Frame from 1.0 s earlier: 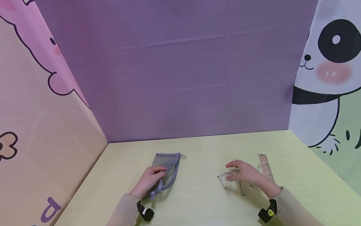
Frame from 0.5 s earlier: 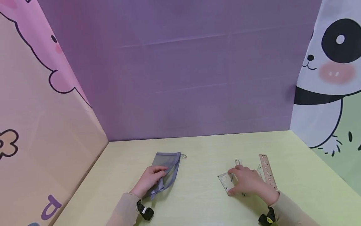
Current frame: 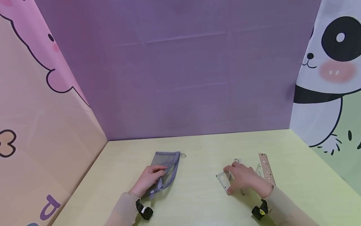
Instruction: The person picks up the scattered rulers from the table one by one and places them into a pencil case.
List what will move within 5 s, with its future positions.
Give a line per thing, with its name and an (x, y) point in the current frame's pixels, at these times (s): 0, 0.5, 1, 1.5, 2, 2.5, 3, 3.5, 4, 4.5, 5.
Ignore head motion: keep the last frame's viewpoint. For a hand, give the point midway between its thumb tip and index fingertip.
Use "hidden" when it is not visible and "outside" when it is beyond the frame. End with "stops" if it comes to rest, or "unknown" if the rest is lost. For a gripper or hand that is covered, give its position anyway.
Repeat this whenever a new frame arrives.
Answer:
clear triangle ruler: (225, 180) (220, 178) (221, 178) (220, 180) (219, 179) (219, 175) (219, 174) (219, 171) stops
right hand: (220, 180) (217, 177) (217, 173) (213, 168) (213, 162) (213, 164) (213, 164) (215, 163) stops

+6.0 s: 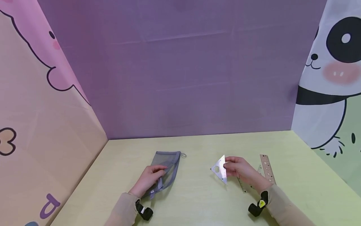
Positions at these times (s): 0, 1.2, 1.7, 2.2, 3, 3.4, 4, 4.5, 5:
clear triangle ruler: (220, 169) (204, 167) (200, 165) (194, 163) (180, 169) (175, 170) (169, 172) (166, 174) (165, 175)
right hand: (216, 163) (202, 160) (197, 158) (192, 157) (178, 162) (174, 163) (168, 166) (164, 169) (164, 172)

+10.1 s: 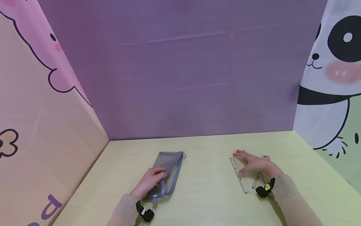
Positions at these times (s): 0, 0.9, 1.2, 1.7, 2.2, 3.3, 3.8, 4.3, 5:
clear straight ruler: (241, 176) (240, 173) (238, 174) (241, 175) (241, 177) (239, 165) stops
right hand: (229, 162) (229, 165) (228, 163) (229, 166) (228, 165) (231, 153) stops

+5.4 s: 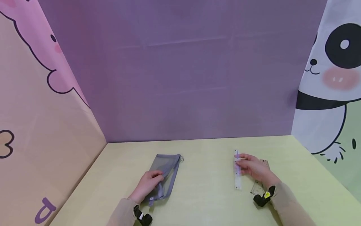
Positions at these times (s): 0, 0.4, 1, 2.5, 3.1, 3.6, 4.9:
clear straight ruler: (237, 169) (237, 170) (237, 169) (222, 171) (208, 173) (201, 174) (180, 178)
right hand: (229, 159) (228, 159) (229, 158) (214, 158) (200, 162) (192, 163) (174, 168)

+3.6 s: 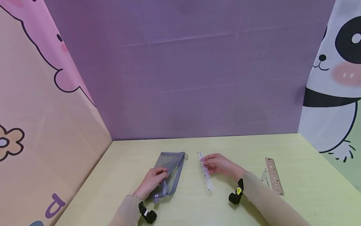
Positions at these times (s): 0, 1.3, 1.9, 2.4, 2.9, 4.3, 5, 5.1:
clear straight ruler: (205, 173) (184, 176) (176, 175) (171, 175) (170, 175) hidden hidden hidden
right hand: (196, 161) (178, 166) (173, 164) (171, 165) (169, 164) (202, 164) (235, 166) (240, 167)

